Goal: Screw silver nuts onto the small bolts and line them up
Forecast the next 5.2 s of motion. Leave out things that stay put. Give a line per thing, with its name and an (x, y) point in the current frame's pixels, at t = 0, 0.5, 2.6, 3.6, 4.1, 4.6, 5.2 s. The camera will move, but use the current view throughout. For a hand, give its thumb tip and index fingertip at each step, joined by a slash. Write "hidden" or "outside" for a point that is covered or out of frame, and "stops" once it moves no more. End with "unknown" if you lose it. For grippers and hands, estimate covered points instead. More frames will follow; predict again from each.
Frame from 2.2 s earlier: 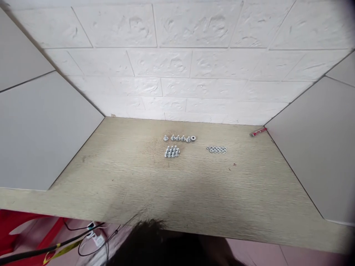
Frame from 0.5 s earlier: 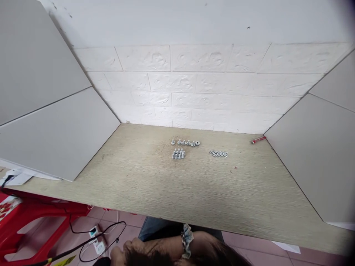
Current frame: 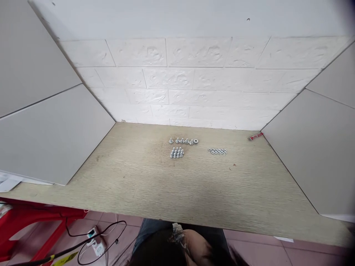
small silver bolt: hidden hidden (204, 134) (185, 131) (193, 138) (192, 143) hidden

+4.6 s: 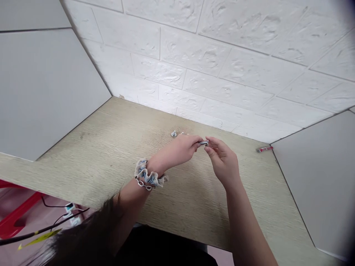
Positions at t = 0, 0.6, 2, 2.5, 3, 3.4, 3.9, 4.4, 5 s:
small silver bolt: (202, 143) hidden (196, 132) (197, 134) (202, 136) (211, 147) (200, 137) (200, 141) (202, 141)
silver hex nut: hidden hidden (221, 157) (223, 154) (227, 150) (230, 145) (205, 137) (204, 139) (204, 141)
left hand: (200, 143)/(202, 150) (208, 143)/(207, 145) (201, 134)/(202, 133) (201, 136)/(201, 138) (207, 140)/(207, 138) (213, 150)/(218, 143) (202, 140)/(205, 134) (200, 142)/(203, 140) (202, 144)/(204, 140)
right hand: (206, 148)/(204, 138) (202, 151)/(200, 135) (227, 156)/(217, 157) unknown

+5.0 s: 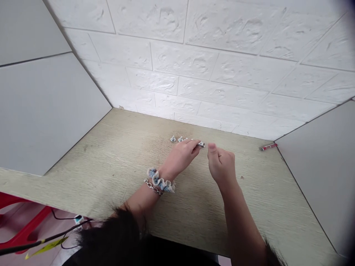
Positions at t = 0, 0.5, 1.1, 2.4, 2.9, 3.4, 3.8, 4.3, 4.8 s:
right hand: (208, 145)/(209, 160) (208, 145)/(209, 161) (207, 146)/(208, 153) (206, 146)/(205, 159) (204, 146)/(203, 156) (206, 146)/(205, 154) (203, 148)/(202, 148) (202, 148)/(201, 151) (207, 146)/(206, 154)

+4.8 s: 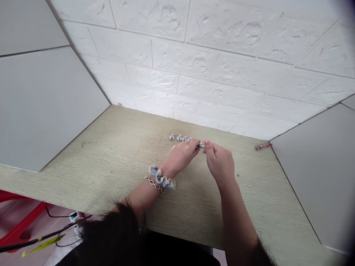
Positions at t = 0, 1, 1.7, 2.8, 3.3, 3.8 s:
right hand: (205, 144)/(204, 152) (201, 145)/(199, 144) (201, 144)/(199, 148) (204, 143)/(201, 152) (199, 147)/(198, 147) (199, 148)/(196, 147)

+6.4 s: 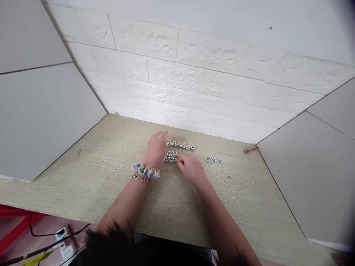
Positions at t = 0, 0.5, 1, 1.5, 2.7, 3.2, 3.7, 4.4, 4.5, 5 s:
small silver bolt: (176, 158) (188, 149) (185, 141) (185, 140) (185, 140) (188, 146) (187, 146) (191, 145) (189, 143) (184, 138)
left hand: (162, 141)/(168, 132) (187, 153)/(196, 150) (190, 142)/(191, 145) (189, 142)/(191, 142) (189, 142)/(190, 143) (190, 147)/(194, 148) (188, 149)/(193, 150) (190, 148)/(197, 144) (191, 146)/(196, 147) (189, 140)/(189, 138)
right hand: (178, 160)/(175, 158) (192, 149)/(191, 148) (194, 147)/(196, 144) (193, 149)/(193, 146) (194, 146)/(194, 146) (193, 146)/(193, 141) (190, 147)/(190, 143) (188, 149)/(186, 148) (187, 151)/(184, 149) (209, 143)/(204, 139)

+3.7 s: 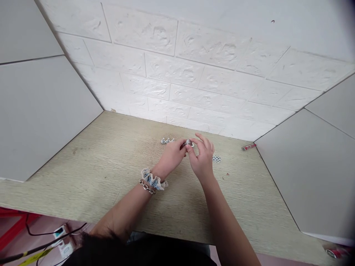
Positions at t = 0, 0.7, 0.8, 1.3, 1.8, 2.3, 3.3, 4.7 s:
small silver bolt: (186, 143) (190, 142) (188, 141) (183, 136) (183, 138) (184, 138) (189, 146) (190, 146)
silver hex nut: hidden hidden hidden (207, 158) (207, 158) (203, 158) (192, 147) (193, 147)
left hand: (187, 147)/(192, 148) (189, 145)/(196, 142) (191, 144)/(195, 144) (188, 138)/(188, 136) (189, 139)/(188, 136) (188, 141)/(189, 138) (189, 148)/(192, 146) (189, 149)/(193, 148)
right hand: (189, 145)/(189, 141) (187, 147)/(184, 146) (186, 149)/(183, 146) (208, 141)/(203, 137) (210, 157)/(207, 159) (204, 158)/(202, 160) (194, 148)/(190, 144) (199, 147)/(196, 157)

